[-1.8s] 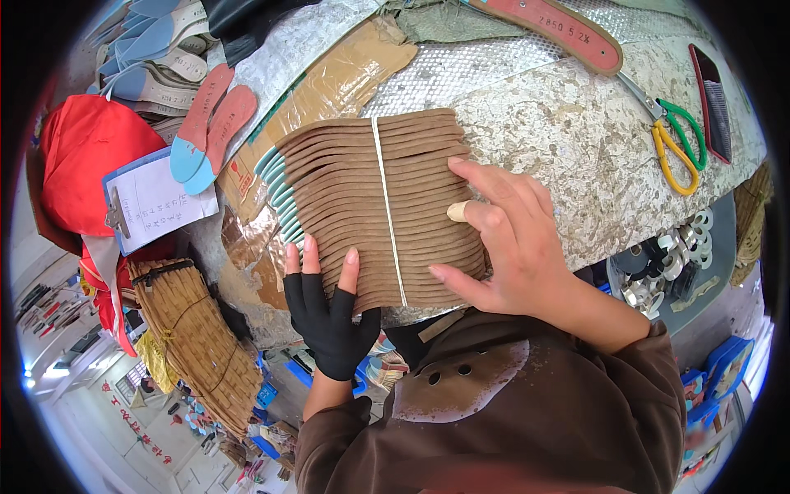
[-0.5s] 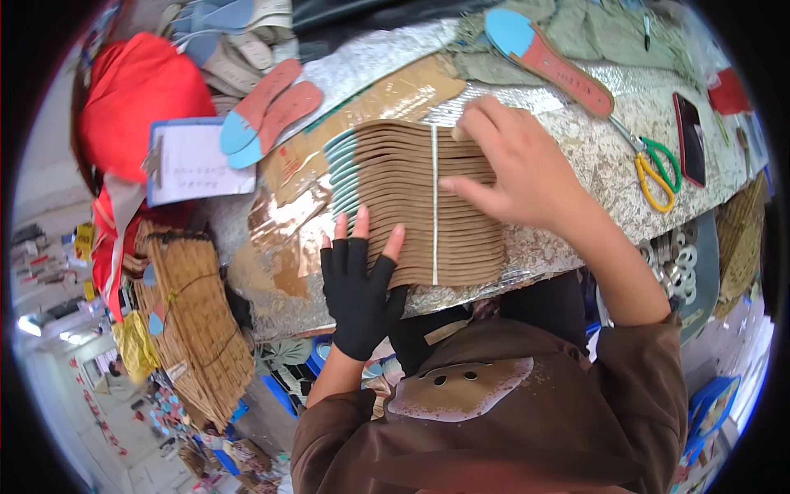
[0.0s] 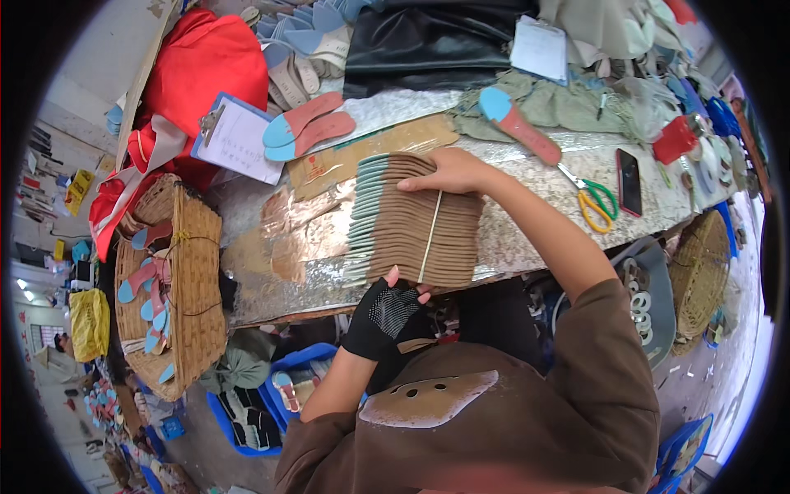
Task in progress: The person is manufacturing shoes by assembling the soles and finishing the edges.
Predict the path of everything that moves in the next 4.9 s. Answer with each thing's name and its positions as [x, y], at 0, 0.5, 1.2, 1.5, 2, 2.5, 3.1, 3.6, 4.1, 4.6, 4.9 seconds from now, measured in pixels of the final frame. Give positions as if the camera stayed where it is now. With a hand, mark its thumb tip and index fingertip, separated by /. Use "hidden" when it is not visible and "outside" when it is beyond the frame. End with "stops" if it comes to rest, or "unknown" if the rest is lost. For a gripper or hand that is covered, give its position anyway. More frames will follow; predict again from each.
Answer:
banded bundle of brown insoles: [417, 222] [424, 222] [278, 239] stops
large woven bamboo basket: [170, 287] [170, 287] [170, 287] [170, 287] [170, 287] [170, 287] [170, 287] [170, 287] [172, 297] [179, 300] [175, 303]
pair of red insoles with blue toes: [309, 127] [309, 127] [309, 127] [305, 128] [318, 136] [304, 134] [400, 83] [389, 103] stops
left hand: [384, 270]/[407, 265] [394, 267]/[367, 243] [296, 273]/[295, 258] [288, 318]/[285, 300] [304, 321]/[304, 309] [331, 346]/[323, 332] [356, 341]/[344, 324] [196, 376]/[174, 371] [238, 359]/[224, 366] [248, 376]/[233, 380] [208, 403]/[190, 403]
right hand: [402, 189]/[422, 171] [466, 239]/[470, 179] [295, 185]/[301, 167] [317, 126]/[321, 115] [343, 142]/[346, 117] [331, 119]/[325, 109] [403, 90]/[406, 71] [405, 143]/[388, 122] [257, 238]/[231, 221] [182, 280]/[185, 254] [219, 304]/[206, 291]

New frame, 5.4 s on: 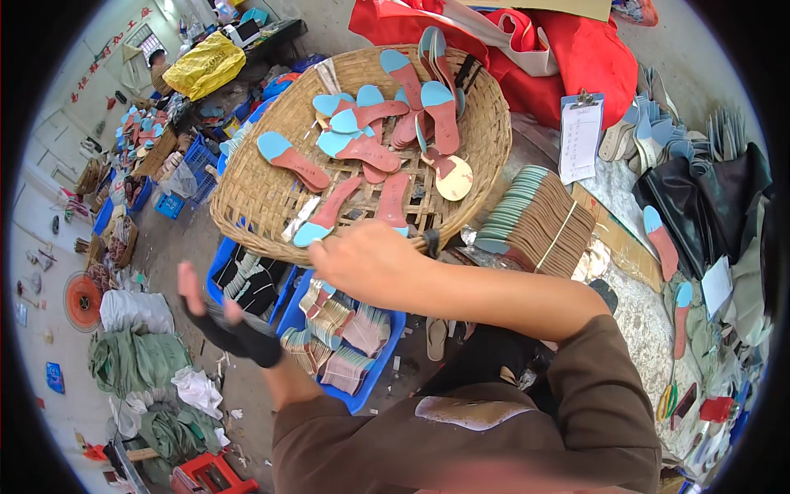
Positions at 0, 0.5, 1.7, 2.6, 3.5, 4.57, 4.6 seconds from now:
large woven bamboo basket: [364, 154] [360, 158] [366, 164] [374, 169] [350, 183] [351, 173] [355, 166]
small stack of red and blue insoles: [434, 56] [434, 56] [683, 158] [637, 210] [637, 210] hidden hidden
bunch of red insoles with blue toes: [441, 116] [441, 116] [441, 116] [452, 155] [439, 117] [500, 65] [541, 68]
left hand: [242, 294]/[203, 256] [404, 264]/[357, 261] [240, 249]/[247, 246] [429, 288]/[429, 262] [454, 286]/[444, 268] [437, 260]/[436, 250] [436, 259]/[434, 249]
right hand: [328, 274]/[343, 259] [494, 130]/[494, 122] [711, 134]/[699, 112] [453, 136]/[454, 114] [441, 109]/[480, 107] [492, 27]/[486, 5] [527, 21]/outside

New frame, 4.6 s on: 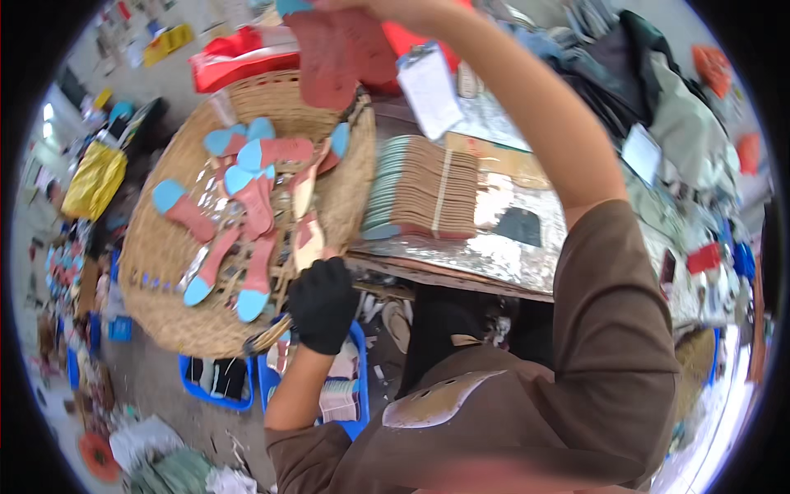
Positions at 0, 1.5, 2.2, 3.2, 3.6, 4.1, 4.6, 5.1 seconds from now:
large woven bamboo basket: [247, 212] [256, 204] [244, 225] [264, 201] [250, 222] [258, 207] [248, 218] [248, 216]
bunch of red insoles with blue toes: [333, 52] [550, 134] [550, 134] hidden hidden hidden hidden hidden
bunch of red insoles with blue toes: [274, 153] [295, 133] [229, 146] [558, 88] [529, 92] [544, 99] stops
few red and blue insoles with cream underside: [309, 179] [309, 179] [309, 179] [309, 179] [309, 179] [326, 161] [330, 156] [336, 154]
left hand: [343, 265]/[336, 257] [381, 275]/[372, 257] [380, 275]/[369, 257] [366, 264]/[350, 252] [367, 275]/[361, 252] [374, 278]/[367, 256] stops
right hand: [328, 11]/outside [316, 143]/[315, 114] [248, 181]/[245, 163] [567, 88]/[576, 64] [510, 83]/[512, 68] [315, 141]/[299, 142] [354, 130]/[357, 109] [352, 141]/[357, 113]

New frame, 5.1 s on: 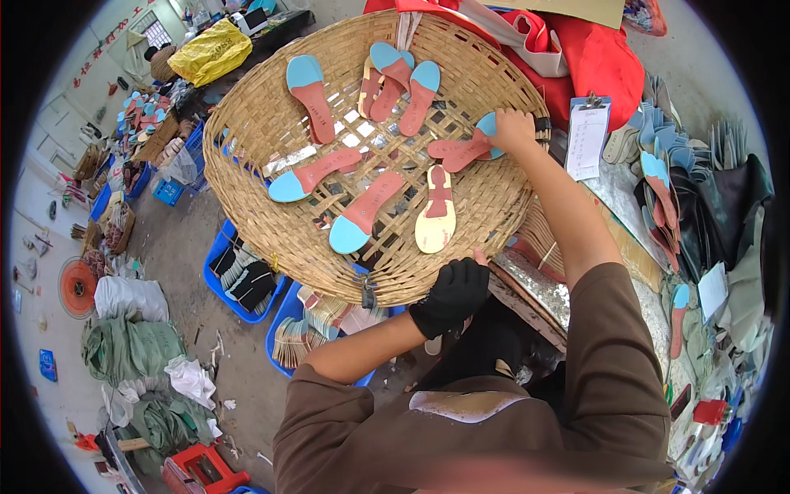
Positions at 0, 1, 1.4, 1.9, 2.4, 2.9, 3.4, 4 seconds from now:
large woven bamboo basket: [374, 158] [396, 153] [399, 155] [377, 164] [370, 169] stops
few red and blue insoles with cream underside: [472, 144] [466, 131] [711, 162] [669, 199] stops
cream-backed insole with red patch: [436, 210] [436, 210] [436, 210] [433, 223] [379, 179] [373, 228] [387, 235] [314, 183]
red insole with blue toe: [365, 212] [365, 212] [365, 212] [365, 212] [365, 212] [365, 212] [383, 238] [319, 185]
left hand: [469, 272]/[473, 248] [465, 269]/[456, 250] [470, 258]/[457, 241] [477, 271]/[469, 248] [469, 278]/[471, 249] [473, 278]/[476, 252] stops
right hand: [486, 140]/[500, 118] [486, 109]/[484, 95] [705, 121]/[703, 102] [460, 194]/[440, 195] [408, 171]/[383, 159] [395, 214]/[375, 203] [406, 208]/[395, 195] [347, 188]/[336, 163]

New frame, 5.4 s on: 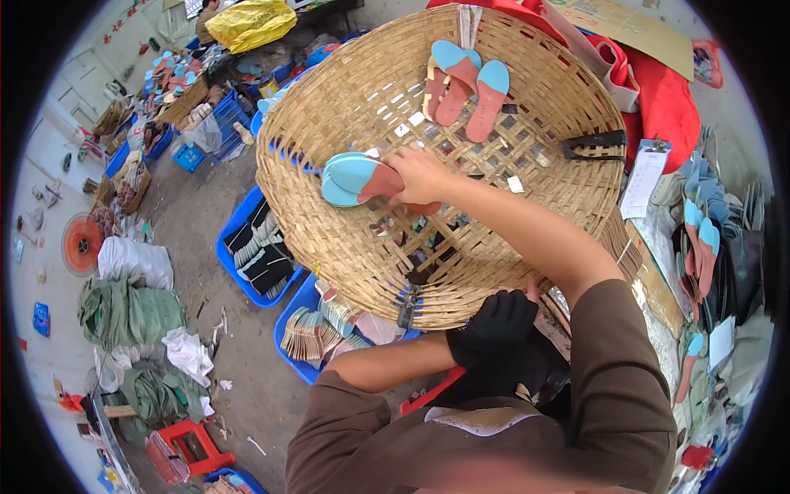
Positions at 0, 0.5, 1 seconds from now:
cream-backed insole with red patch: [368, 178] [371, 179] [473, 72]
red insole with blue toe: [370, 182] [372, 183] [472, 75]
red insole with blue toe: [373, 185] [375, 186] [474, 78]
red insole with blue toe: [375, 190] [377, 191] [476, 82]
left hand: [538, 311]/[531, 280] [537, 309]/[531, 279] [519, 314]/[531, 292]
right hand: [397, 200]/[389, 154] [395, 205]/[390, 160] [474, 94]/[480, 89]

